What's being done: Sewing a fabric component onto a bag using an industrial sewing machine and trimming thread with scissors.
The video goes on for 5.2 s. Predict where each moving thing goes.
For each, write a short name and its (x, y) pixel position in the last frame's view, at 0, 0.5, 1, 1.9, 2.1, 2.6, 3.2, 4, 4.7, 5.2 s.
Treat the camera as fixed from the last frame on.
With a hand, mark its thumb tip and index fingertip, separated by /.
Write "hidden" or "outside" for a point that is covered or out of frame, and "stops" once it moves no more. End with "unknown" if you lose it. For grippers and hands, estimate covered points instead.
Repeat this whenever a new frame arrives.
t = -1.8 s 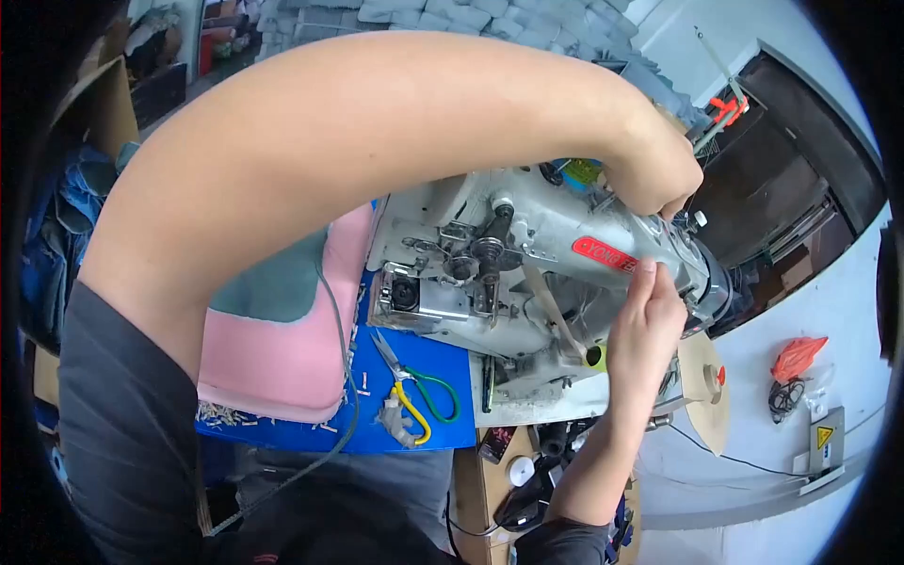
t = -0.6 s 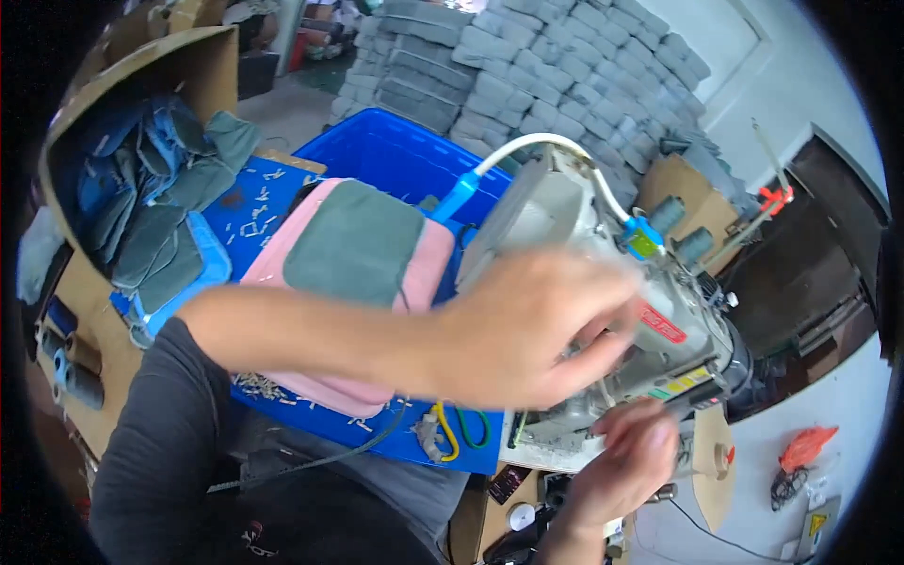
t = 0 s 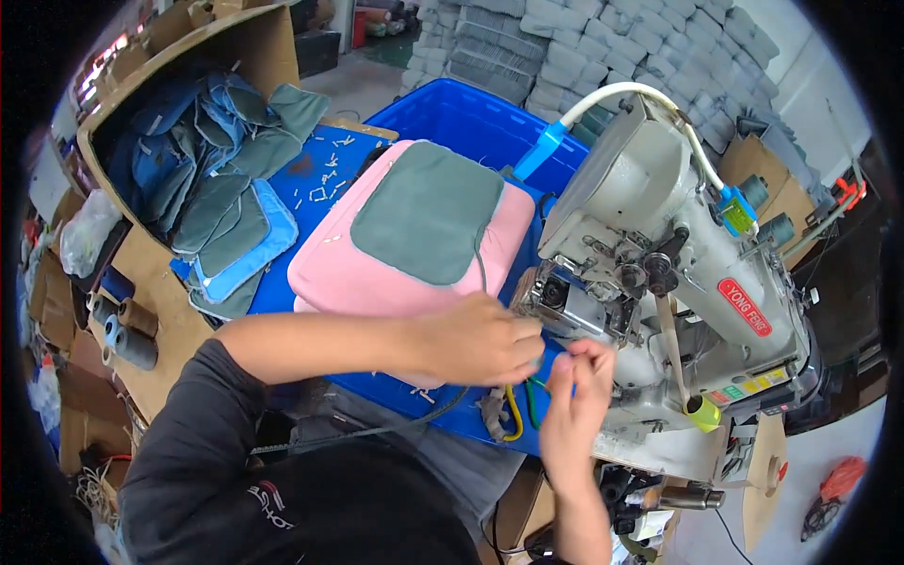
small metal bobbin: (545, 359) (550, 322) (553, 291) stops
thin sewing thread: (557, 339) (557, 336) (557, 334) (569, 303) (542, 316) (686, 188) (662, 256) (675, 240) (570, 269) (529, 340)
left hand: (526, 366)/(519, 356) (540, 316)/(536, 292) (533, 346)/(542, 333) (548, 305)/(546, 296) (500, 366)/(509, 349) (671, 196)/(685, 174) (649, 269)/(632, 260) (615, 263)/(635, 243) (549, 253)/(547, 247) (497, 372)/(534, 368)
right hand: (562, 359)/(558, 376) (590, 297)/(597, 303) (542, 352)/(551, 354) (565, 315)/(568, 305) (567, 316)/(567, 301) (554, 351)/(565, 335) (676, 257)/(703, 229) (546, 276)/(530, 279) (558, 294)/(553, 308) (488, 408)/(487, 420)

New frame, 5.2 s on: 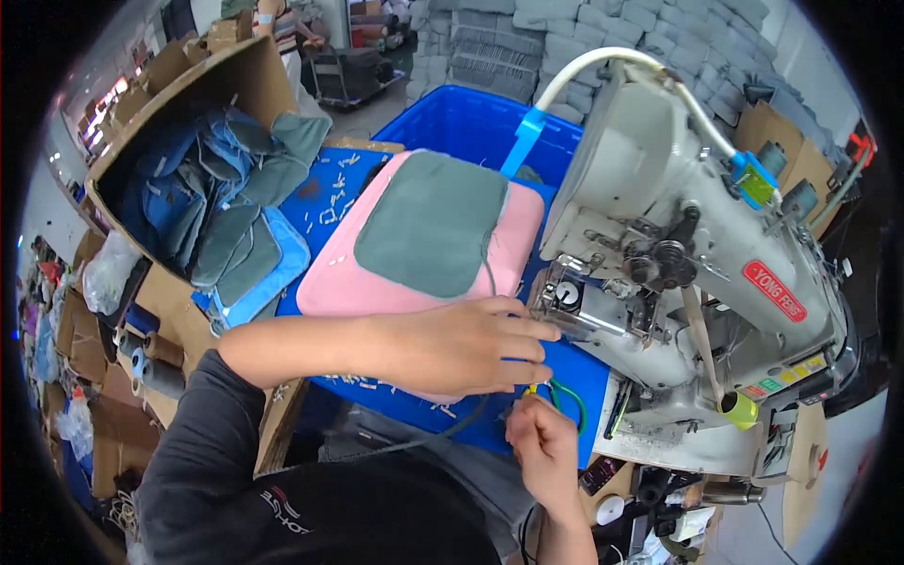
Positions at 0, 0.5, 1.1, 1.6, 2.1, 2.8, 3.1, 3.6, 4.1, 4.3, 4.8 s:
scissors with yellow and green handles: (548, 390) (541, 377) (540, 451) (537, 410) (571, 415) (572, 389) stops
thin sewing thread: (548, 346) (533, 274) (530, 268) (531, 285) (564, 264) hidden hidden hidden hidden hidden hidden
left hand: (511, 383)/(550, 376) (511, 318)/(508, 315) (507, 322)/(509, 315) (520, 344)/(523, 342) (550, 277)/(549, 270) (568, 278)/(556, 280) (568, 296)/(569, 283) (570, 290)/(568, 282) stops
right hand: (508, 420)/(508, 433) (547, 436)/(565, 401) (531, 485)/(538, 470) (563, 439)/(513, 437) (561, 448)/(586, 438) (559, 401)/(575, 391) (559, 405)/(572, 395) stops

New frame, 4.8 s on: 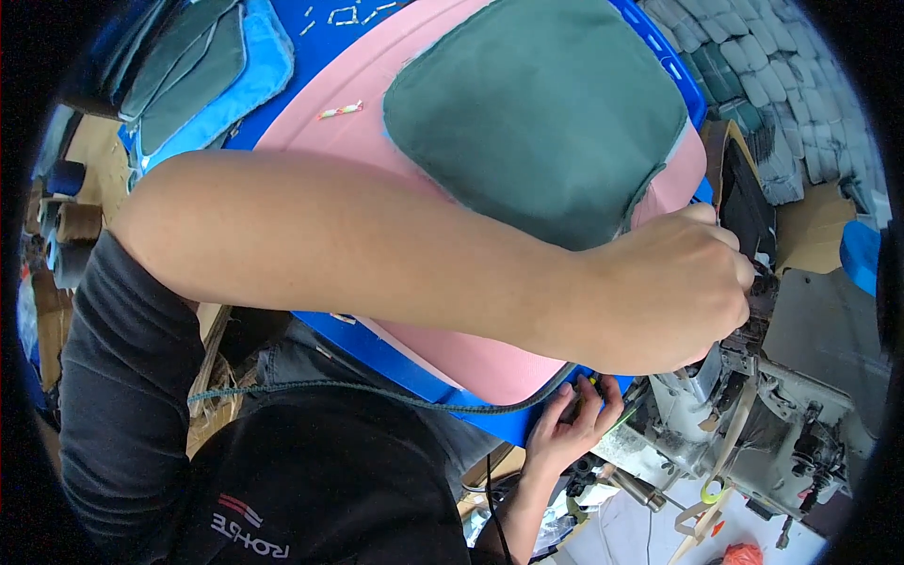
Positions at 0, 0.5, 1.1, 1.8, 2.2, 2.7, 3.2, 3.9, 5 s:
left hand: (699, 333)/(700, 320) (702, 332)/(700, 322) (700, 334)/(700, 322) (703, 332)/(698, 316) (703, 331)/(698, 315) (695, 329)/(695, 321) (702, 333)/(700, 321) (703, 325)/(697, 315) (680, 318)/(676, 304)

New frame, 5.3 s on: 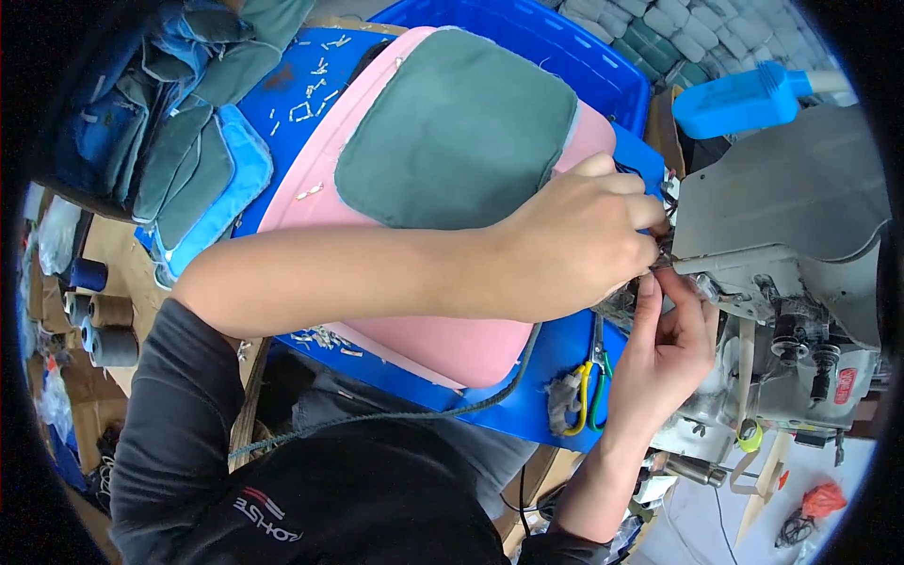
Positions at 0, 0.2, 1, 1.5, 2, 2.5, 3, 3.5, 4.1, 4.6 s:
thin sewing thread: (655, 266) (658, 268) (600, 306) (589, 338) (622, 322) (615, 308) (615, 332) (625, 254) (623, 237) (628, 349)
left hand: (633, 274)/(628, 264) (634, 276)/(629, 263) (574, 343)/(559, 328) (558, 384)/(539, 369) (595, 343)/(564, 325) (617, 342)/(592, 328) (612, 372)/(593, 361) (601, 292)/(598, 285) (623, 251)/(607, 236) (607, 374)/(609, 367)
right hand: (649, 279)/(659, 271) (650, 280)/(659, 274) (822, 464)/(826, 453) (853, 361)/(840, 358) (846, 410)/(842, 389) (839, 399)/(839, 382) (843, 395)/(834, 377) (826, 436)/(827, 409) (837, 421)/(829, 404) (835, 395)/(835, 381)

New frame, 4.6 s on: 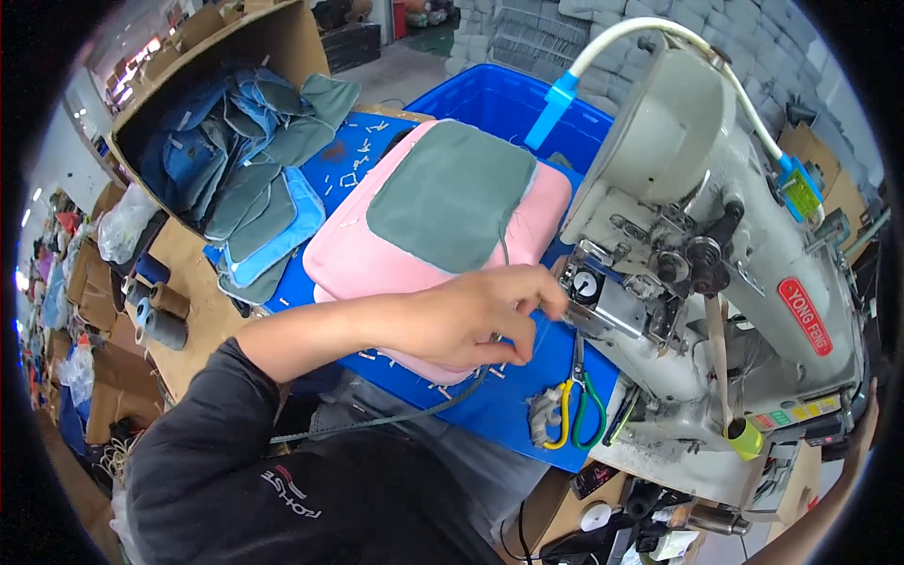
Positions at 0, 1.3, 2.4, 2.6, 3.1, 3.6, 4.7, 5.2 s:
grey-green fabric panel: (452, 195) (452, 195) (452, 195) (427, 217) (392, 286) (390, 279) (435, 286) (465, 266)
grey-green piping strip: (463, 395) (463, 395) (473, 362) (494, 344) (515, 358) (500, 368) (519, 370) (513, 361)
left hand: (528, 349)/(529, 343) (554, 318)/(563, 258) (523, 230)/(549, 207) (501, 225)/(523, 223) (485, 259)/(499, 252) (480, 283)/(482, 265) (531, 268)/(533, 261) (576, 242)/(585, 238)

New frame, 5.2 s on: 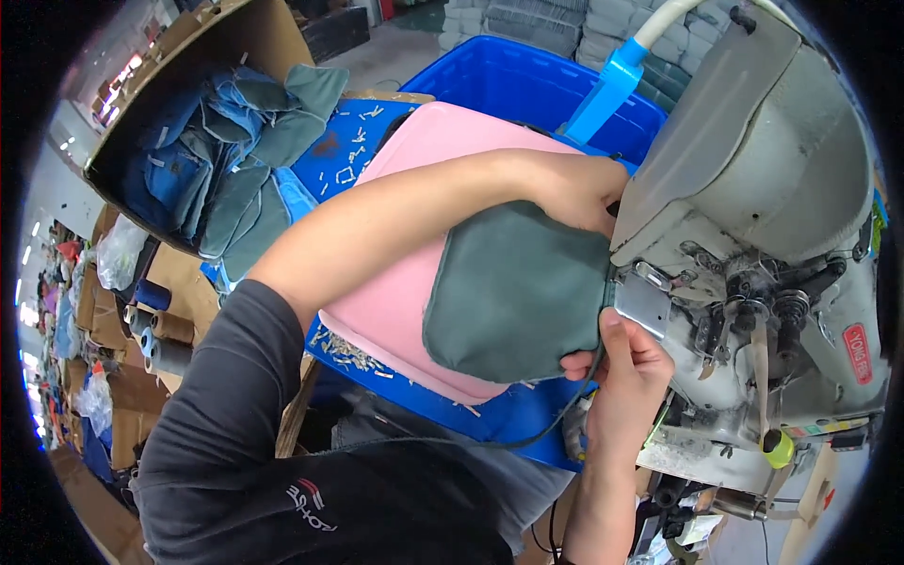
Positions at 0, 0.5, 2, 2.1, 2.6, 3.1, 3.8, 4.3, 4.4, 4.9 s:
grey-green fabric panel: (517, 287) (490, 283) (535, 305) (527, 293) (529, 248) (547, 234) (551, 230) (533, 225) (532, 219) (490, 260)
grey-green piping strip: (576, 395) (578, 393) (530, 408) (550, 410) (560, 405) (532, 383) (516, 379) (513, 373) (495, 369) (494, 415)
left hand: (623, 242)/(628, 234) (620, 231)/(641, 200) (552, 358)/(584, 352) (555, 374)/(583, 361) (558, 364)/(586, 345) (557, 339)/(590, 327) (557, 325)/(584, 318) (555, 319)/(579, 311) (554, 316)/(580, 307) (557, 339)/(590, 326)
right hand: (612, 312)/(591, 324) (608, 310)/(590, 324) (587, 346)/(577, 354) (586, 349)/(578, 354) (595, 330)/(589, 327) (576, 323)/(571, 324) (564, 323)/(556, 329) (567, 321)/(563, 324) (559, 319)/(555, 326) (588, 322)/(581, 316)

